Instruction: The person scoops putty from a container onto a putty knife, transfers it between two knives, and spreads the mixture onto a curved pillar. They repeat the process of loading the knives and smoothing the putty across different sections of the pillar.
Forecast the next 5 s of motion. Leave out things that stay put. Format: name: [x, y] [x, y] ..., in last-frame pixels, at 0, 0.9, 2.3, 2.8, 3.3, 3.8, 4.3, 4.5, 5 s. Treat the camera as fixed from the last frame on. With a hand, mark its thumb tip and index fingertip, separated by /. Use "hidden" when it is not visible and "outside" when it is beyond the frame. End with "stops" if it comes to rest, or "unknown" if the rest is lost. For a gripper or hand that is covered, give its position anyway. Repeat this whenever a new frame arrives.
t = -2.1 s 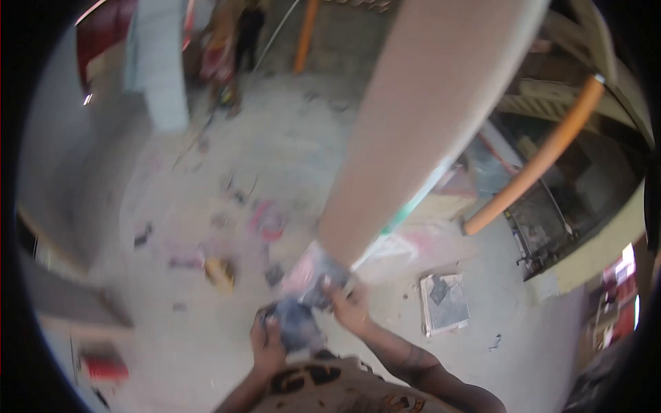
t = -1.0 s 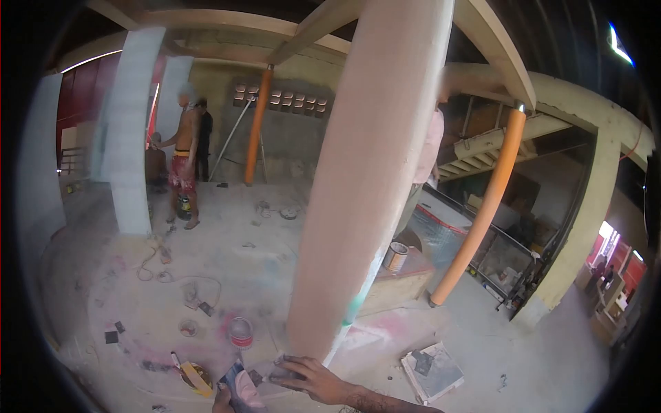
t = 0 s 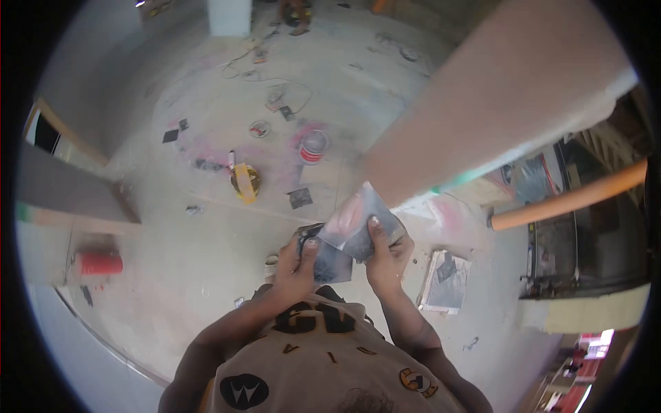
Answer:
dark blue-gray metal putty knife: [325, 256] [294, 243] [272, 213] [315, 251] [286, 241] [281, 235] [263, 233] [255, 209] [329, 220]
gray metal putty knife: [362, 224] [343, 249] [339, 253] [372, 222] [347, 232] [313, 229] [308, 214] [336, 218] [366, 201]
left hand: [310, 240]/[316, 230] [276, 226]/[286, 221] [239, 205]/[254, 194] [290, 230]/[304, 225] [265, 221]/[279, 216] [261, 214]/[278, 208] [244, 206]/[268, 205] [228, 187]/[246, 182] [317, 199]/[323, 197]
right hand: [377, 220]/[367, 224] [363, 268]/[324, 259] [348, 247]/[344, 243] [390, 238]/[377, 222] [363, 250]/[333, 236] [324, 257]/[295, 239] [312, 243]/[295, 215] [342, 229]/[346, 211] [378, 197]/[376, 194]

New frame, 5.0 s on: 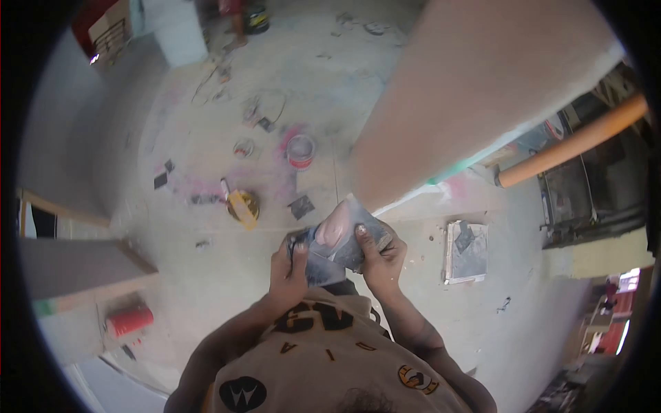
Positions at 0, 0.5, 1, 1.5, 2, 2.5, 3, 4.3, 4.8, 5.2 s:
dark blue-gray metal putty knife: [318, 260] [341, 228] [344, 156] [323, 136] [360, 149] [391, 140] [392, 144] [385, 140] [350, 165] [333, 165]
gray metal putty knife: [350, 233] [379, 227] [376, 197] [439, 113] hidden hidden hidden hidden hidden hidden
left hand: [299, 245]/[307, 236] [330, 199]/[347, 206] [331, 164]/[344, 154] [312, 140]/[330, 129] [340, 137]/[348, 141] [367, 129]/[375, 132] [371, 135]/[378, 135] [369, 121]/[373, 131] [334, 140]/[343, 154] [312, 152]/[319, 136]
right hand: [361, 228]/[360, 220] [386, 254]/[369, 234] [391, 199]/[384, 194] [455, 117]/[456, 112] unknown

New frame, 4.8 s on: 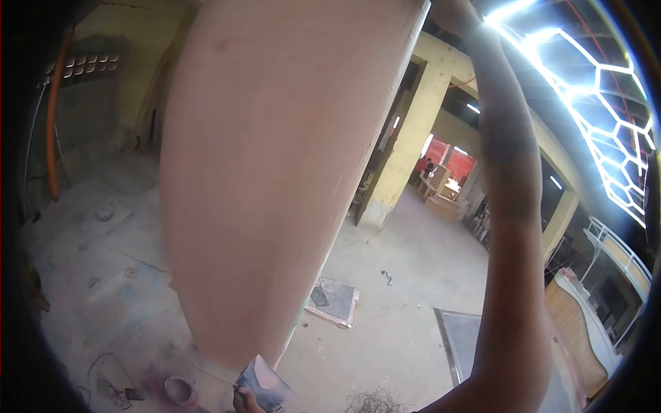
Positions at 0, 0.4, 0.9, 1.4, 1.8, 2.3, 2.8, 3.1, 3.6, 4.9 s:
dark blue-gray metal putty knife: [262, 384] [264, 399] [263, 404] [268, 406] [282, 391] [315, 369] [317, 377] [298, 374] [302, 376] [281, 375]
gray metal putty knife: hidden [396, 25] [376, 79] [347, 162] [327, 265] [344, 368] [342, 363] [349, 352] [365, 346] [329, 382]
left hand: [239, 387]/[244, 382] [238, 406]/[238, 400] [243, 409]/[243, 402] [246, 409]/[254, 402] [256, 386]/[271, 379] [295, 354]/[306, 350] [298, 364]/[301, 351] [276, 363]/[282, 349] [281, 361]/[288, 349] [259, 376]/[256, 370]
right hand: [447, 7]/outside [413, 40]/[389, 13] [389, 101]/[360, 72] [361, 180]/[328, 160] [342, 282]/[318, 260] [360, 390]/[344, 379] [365, 371]/[334, 374] [370, 360]/[339, 364] [374, 343]/[361, 329] [331, 376]/[321, 374]

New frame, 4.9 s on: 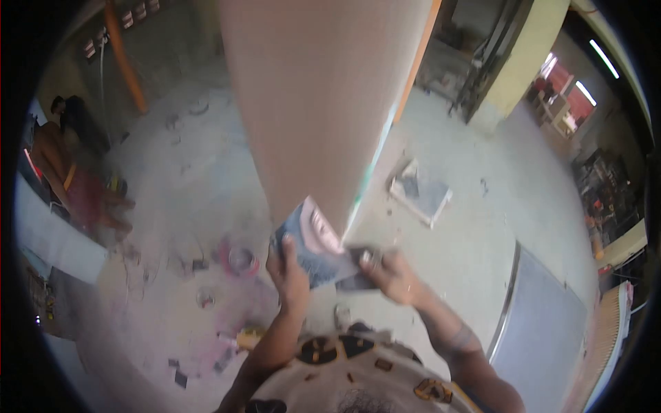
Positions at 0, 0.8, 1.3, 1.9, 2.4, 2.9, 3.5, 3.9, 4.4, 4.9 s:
dark blue-gray metal putty knife: [313, 245] [342, 267] [255, 221] [316, 268] [308, 235] [301, 180] [303, 156] [302, 159] [305, 186] [298, 234]
gray metal putty knife: [357, 268] [364, 244] [365, 220] [330, 214] hidden hidden hidden hidden hidden hidden
left hand: [287, 239]/[291, 234] [335, 246]/[353, 237] [230, 243]/[231, 223] [294, 260]/[301, 249] [279, 223]/[291, 215] [299, 163]/[319, 159] [298, 142]/[319, 141] [290, 146]/[312, 146] [281, 176]/[305, 177] [272, 226]/[293, 225]
right hand: [361, 261]/[354, 256] [369, 219]/[354, 227] [363, 218]/[355, 219] [339, 208]/[337, 214] unknown

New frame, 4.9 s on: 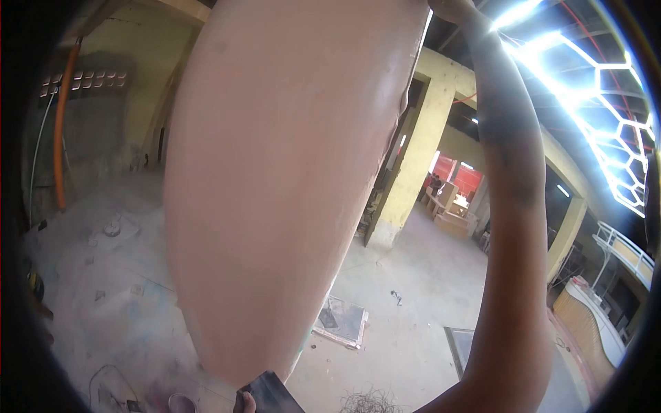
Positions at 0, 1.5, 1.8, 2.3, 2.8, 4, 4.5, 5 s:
dark blue-gray metal putty knife: [270, 394] outside outside outside outside [242, 394] [237, 348] hidden
gray metal putty knife: hidden [372, 121] [360, 166] [344, 224] [331, 303] [419, 149] hidden hidden
left hand: [246, 392]/[258, 386] outside outside outside outside/[284, 410] [219, 384]/[231, 362] [222, 339]/[222, 326] unknown
right hand: outside [391, 140]/[359, 116] [379, 184]/[344, 164] [358, 239]/[326, 225] [350, 321]/[324, 305] [427, 189]/[417, 151] outside outside

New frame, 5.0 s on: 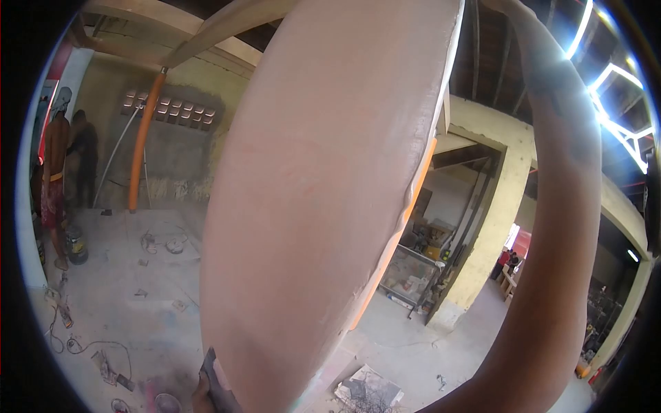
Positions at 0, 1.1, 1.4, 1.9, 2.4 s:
gray metal putty knife: hidden [458, 156] [350, 409] [432, 228] [475, 66]
right hand: outside [485, 180]/[459, 163] [364, 411]/outside [443, 271]/[414, 257] [484, 60]/[457, 27]

